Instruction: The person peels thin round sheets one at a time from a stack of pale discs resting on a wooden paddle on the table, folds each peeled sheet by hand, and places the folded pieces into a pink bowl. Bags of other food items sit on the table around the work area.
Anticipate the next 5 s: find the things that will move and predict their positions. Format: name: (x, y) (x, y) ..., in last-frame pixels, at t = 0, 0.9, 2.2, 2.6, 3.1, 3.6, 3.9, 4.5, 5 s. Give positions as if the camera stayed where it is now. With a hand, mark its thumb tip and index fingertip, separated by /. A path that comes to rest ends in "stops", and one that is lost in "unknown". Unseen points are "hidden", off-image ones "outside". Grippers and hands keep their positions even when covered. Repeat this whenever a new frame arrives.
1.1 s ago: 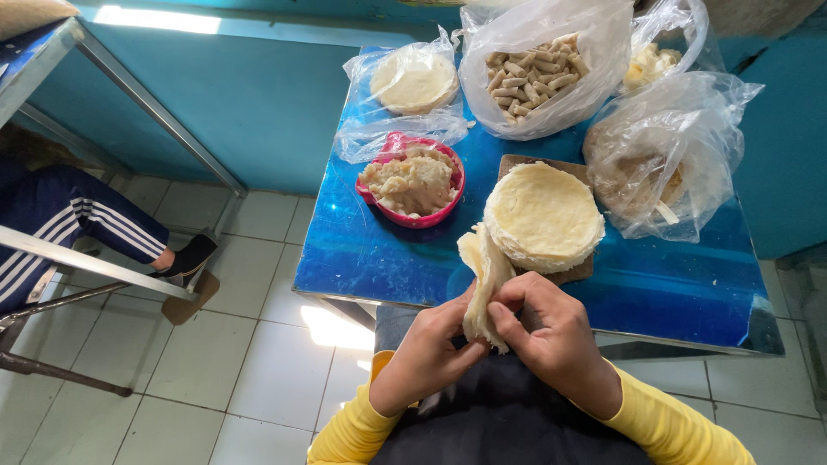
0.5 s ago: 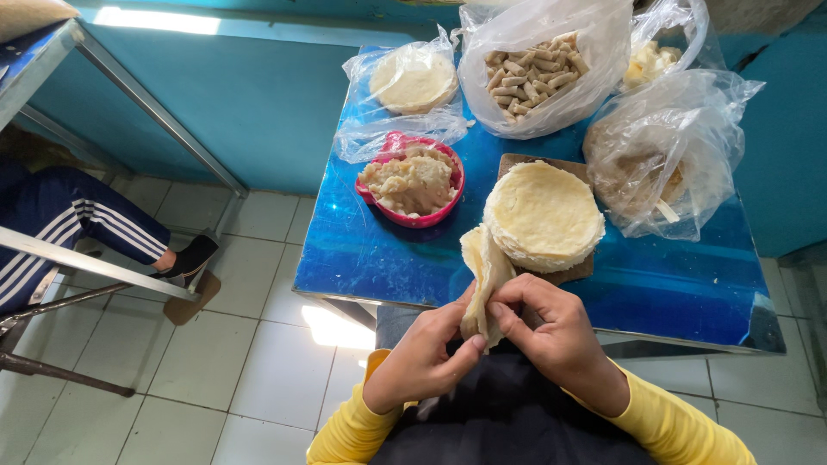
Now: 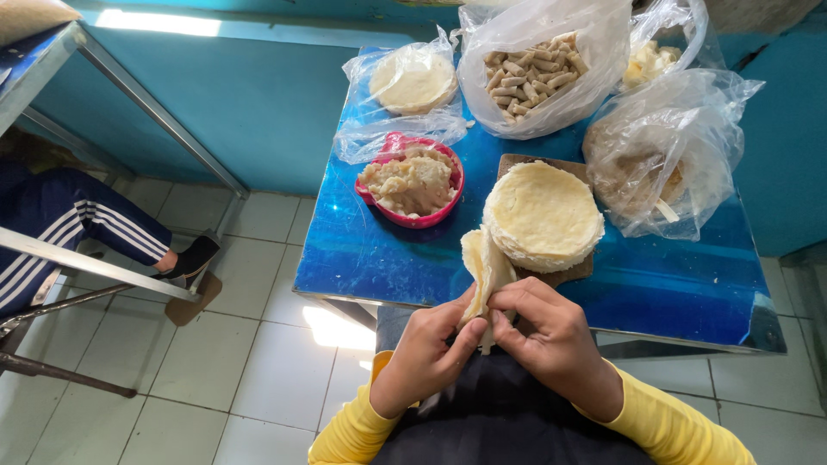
small stack of pale round wrappers: (485, 282) (485, 289) (490, 281) (430, 275) (350, 259) (386, 264) (432, 269) (451, 290) (426, 281)
thin round wrapper sheet: hidden hidden hidden (504, 283) (627, 172) (538, 209) (545, 206) stops
thin round wrapper sheet: hidden hidden hidden hidden hidden hidden hidden (500, 290) (531, 268)
left hand: (481, 322)/(487, 303) (478, 324)/(487, 290) (485, 316)/(480, 294) (401, 277)/(407, 270) (310, 274)/(316, 248) (347, 273)/(359, 255) (410, 279)/(414, 277) (433, 284)/(433, 285) (367, 264)/(383, 259)
right hand: (493, 316)/(495, 303) (505, 311)/(504, 305) (472, 334)/(494, 245) (548, 257)/(505, 243) (667, 163)/(629, 153) (514, 238)/(503, 202) (487, 305)/(497, 209) (510, 267)/(469, 257) (583, 224)/(535, 222)

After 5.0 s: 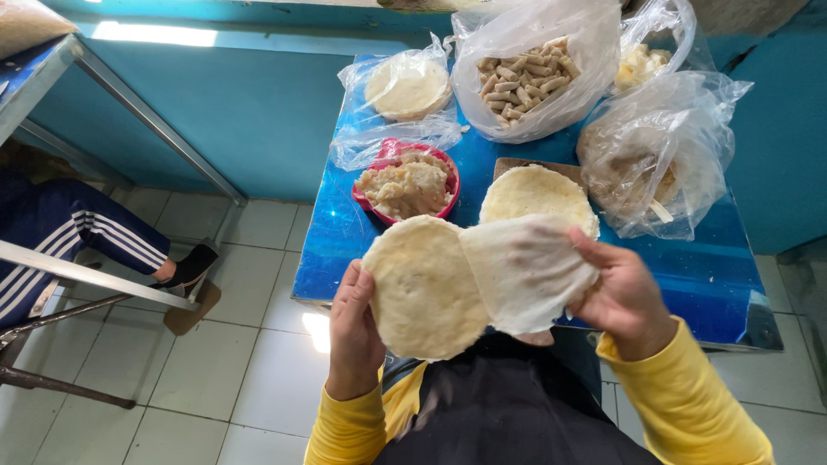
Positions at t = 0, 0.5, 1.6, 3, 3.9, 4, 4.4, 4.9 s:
small stack of pale round wrappers: (424, 287) (405, 287) (478, 269) (407, 287) (434, 287) (447, 286) (461, 278) (467, 275)
thin round wrapper sheet: (526, 271) (537, 211) (527, 208) (527, 208) hidden hidden hidden hidden
thin round wrapper sheet: hidden hidden hidden (571, 230) (537, 212) stops
left hand: (365, 270)/(381, 265) (354, 269)/(373, 264) (477, 312)/(473, 279) (358, 287)/(378, 243) (417, 283)/(422, 259) (429, 287)/(434, 260) (456, 298)/(454, 261) (472, 309)/(461, 268)
right hand: (579, 227)/(531, 226) (517, 243)/(498, 204) (499, 300)/(503, 287) (613, 192)/(568, 182) (502, 242)/(496, 205) (491, 262)/(495, 200) (472, 311)/(487, 292) (485, 298)/(491, 285)

